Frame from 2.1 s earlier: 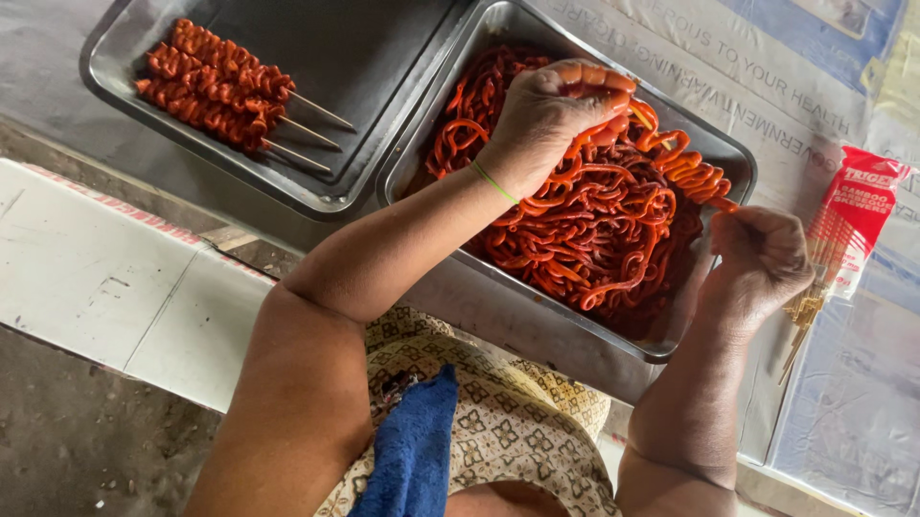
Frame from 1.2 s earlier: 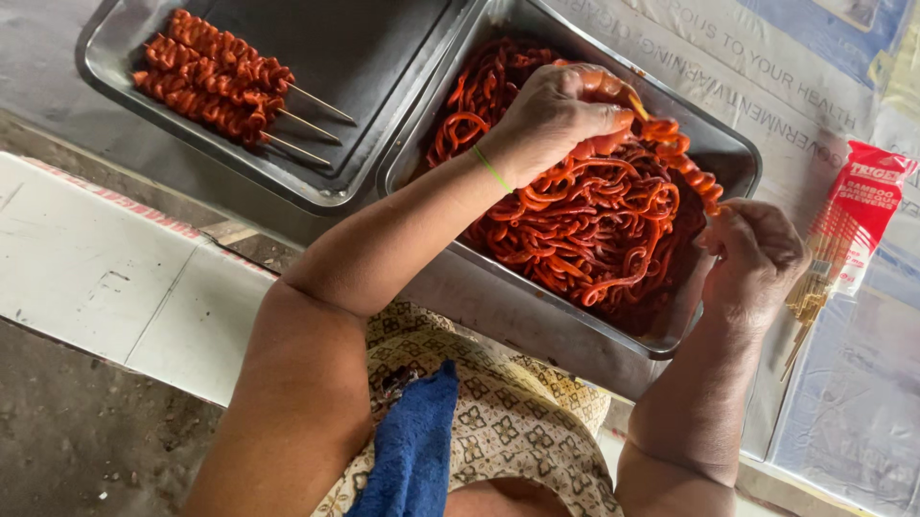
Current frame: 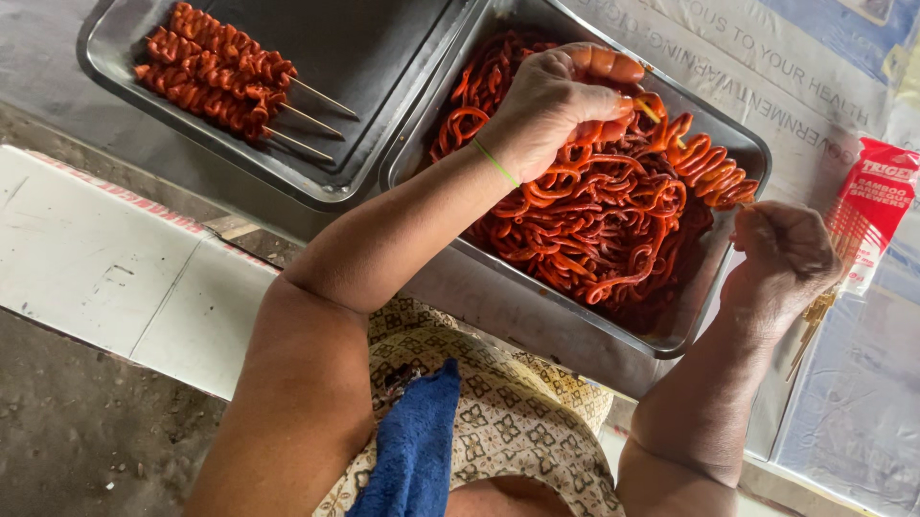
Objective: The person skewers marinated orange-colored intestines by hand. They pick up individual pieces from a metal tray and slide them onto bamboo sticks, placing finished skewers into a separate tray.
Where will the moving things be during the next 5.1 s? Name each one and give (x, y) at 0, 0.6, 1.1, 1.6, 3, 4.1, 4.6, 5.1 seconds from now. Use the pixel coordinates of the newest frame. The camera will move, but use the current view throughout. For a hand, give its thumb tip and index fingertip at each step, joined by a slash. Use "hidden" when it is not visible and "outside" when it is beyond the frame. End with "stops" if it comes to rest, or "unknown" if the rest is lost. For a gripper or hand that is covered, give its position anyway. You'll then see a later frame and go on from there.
bamboo skewer with orange intestine: (701, 162) (697, 169) (691, 161) (671, 157) (687, 162) (685, 148) (810, 148) (772, 129)
left hand: (622, 97)/(634, 76) (619, 91)/(626, 66) (623, 87)/(634, 68) (630, 77)/(659, 87) (628, 91)/(637, 87) (657, 122)/(667, 118) (610, 103)/(600, 104) unknown
right hand: (748, 223)/(751, 219) (742, 229)/(744, 227) (735, 221)/(738, 219) (710, 215)/(714, 220) (735, 223)/(752, 225) (711, 209)/(712, 208) (772, 216)/(759, 226) (749, 201)/(740, 217)

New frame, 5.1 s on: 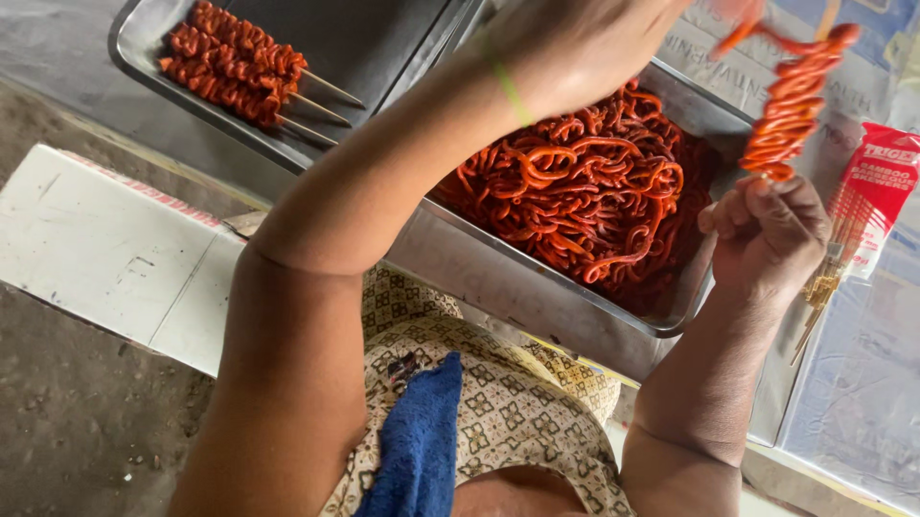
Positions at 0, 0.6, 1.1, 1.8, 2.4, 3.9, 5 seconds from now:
bamboo skewer with orange intestine: (791, 108) (684, 137) (676, 141) (703, 134) (700, 130) stops
right hand: (765, 183)/(755, 201) (713, 192)/(711, 190) (703, 195)/(701, 194) (746, 188)/(740, 191) (739, 192)/(742, 192) (719, 185)/(722, 195) (739, 192)/(747, 195)

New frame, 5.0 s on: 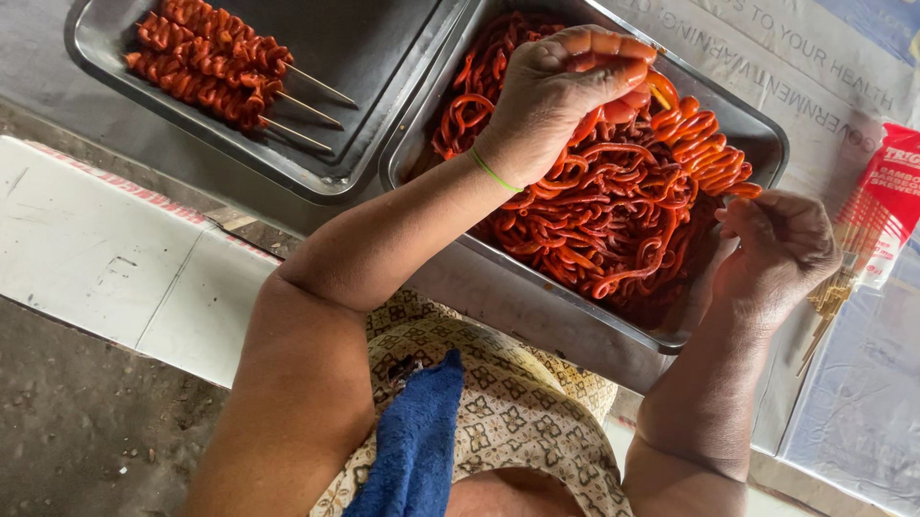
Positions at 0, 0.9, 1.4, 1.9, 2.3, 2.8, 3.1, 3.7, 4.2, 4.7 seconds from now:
bamboo skewer with orange intestine: (701, 145) (701, 138) (700, 152) (695, 139) (690, 132) (693, 129) (715, 131) (695, 130) (693, 126) (688, 124)
left hand: (629, 67)/(644, 54) (657, 95)/(669, 85) (645, 99)/(653, 88) (627, 62)/(640, 55) (632, 59)/(648, 51) (656, 81)/(670, 73) (653, 93)/(668, 89) (627, 61)/(643, 53) (629, 65)/(644, 46) (639, 68)/(652, 56)
right hand: (745, 205)/(754, 209) (733, 200)/(741, 200) (758, 208)/(755, 209) (756, 209)/(763, 213) (741, 195)/(753, 206) (732, 192)/(731, 204) (741, 199)/(742, 199) (747, 203)/(759, 203) (739, 192)/(754, 203) (723, 189)/(724, 192)

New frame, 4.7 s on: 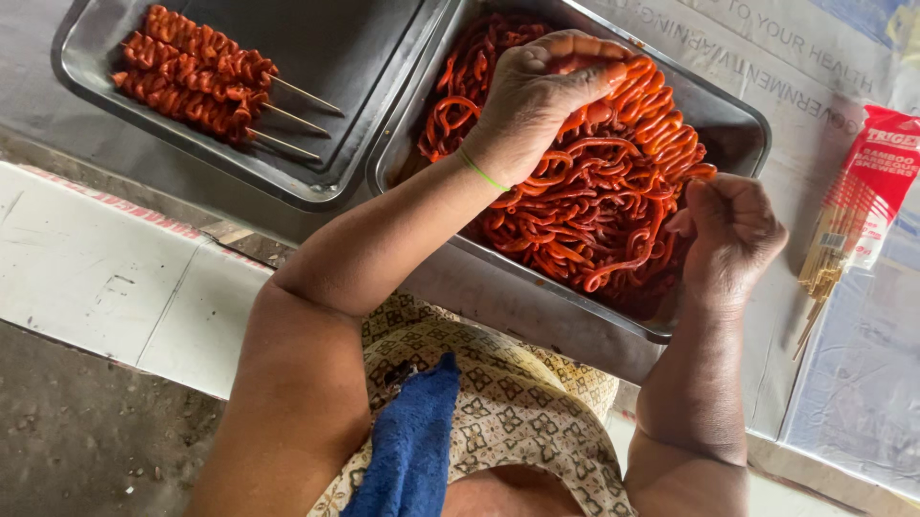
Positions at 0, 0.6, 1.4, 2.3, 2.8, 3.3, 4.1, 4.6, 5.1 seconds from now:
bamboo skewer with orange intestine: (661, 125) (686, 121) (673, 124) (648, 123) (679, 119) (684, 116) (678, 117) (650, 123) (601, 96)
left hand: (610, 73)/(622, 60) (628, 91)/(644, 77) (594, 57)/(596, 55) (609, 60)/(610, 47) (618, 79)/(636, 70) (613, 88)/(626, 76) (643, 153)/(654, 54) (641, 102)/(660, 77) (554, 118)/(564, 81)
right hand: (699, 187)/(700, 189) (714, 191)/(717, 191) (721, 200)/(731, 198) (686, 190)/(679, 195) (699, 193)/(698, 189) (707, 189)/(708, 188) (707, 193)/(709, 191) (684, 196)/(686, 198) (621, 190)/(619, 189)

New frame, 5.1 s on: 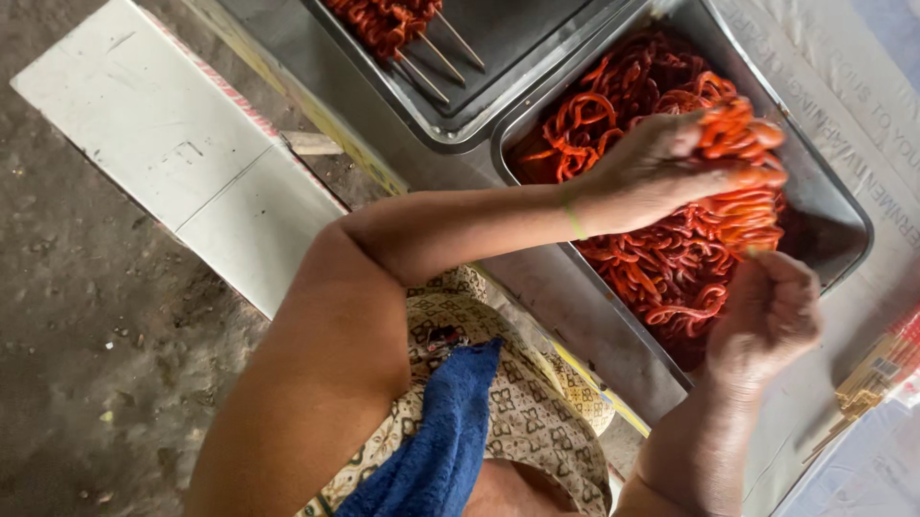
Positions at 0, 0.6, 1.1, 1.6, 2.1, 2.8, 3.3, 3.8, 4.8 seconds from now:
bamboo skewer with orange intestine: (743, 175) (561, 68) outside outside (490, 21) outside stops
left hand: (750, 177)/(777, 149) (445, 79)/(455, 41) (365, 39)/outside (379, 32)/outside outside (539, 88)/(548, 48) (696, 159)/(709, 135) (754, 204)/(742, 201) unknown
right hand: (751, 266)/(752, 265) (606, 139)/(602, 148) (529, 17)/(524, 24) (531, 23)/(521, 27) (513, 35)/(519, 28) (702, 222)/(700, 219) (806, 429)/(818, 433) (800, 458)/(801, 444) (804, 490)/(799, 470)

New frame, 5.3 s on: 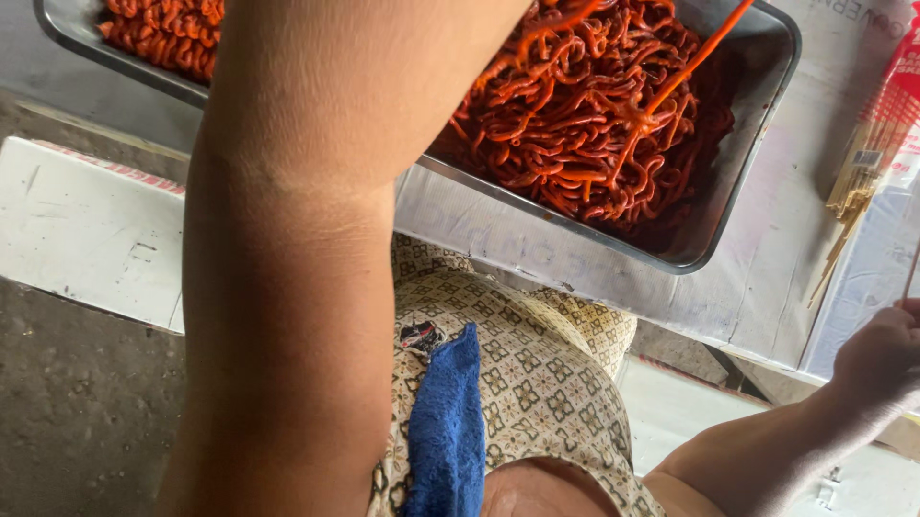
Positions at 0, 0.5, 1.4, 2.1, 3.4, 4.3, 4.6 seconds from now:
bare bamboo skewer: (911, 276) (854, 189) (767, 27) (828, 32) (890, 58) (654, 84) (703, 73)
orange intestine strand: hidden (585, 47) (630, 20) (633, 4) (679, 98) (626, 56) (610, 59)
right hand: (894, 339)/(887, 317) (825, 256)/(824, 244) (749, 125)/(753, 119) (800, 116)/(803, 110) (854, 122)/(862, 111) (702, 150)/(703, 151) (727, 151)/(727, 154)

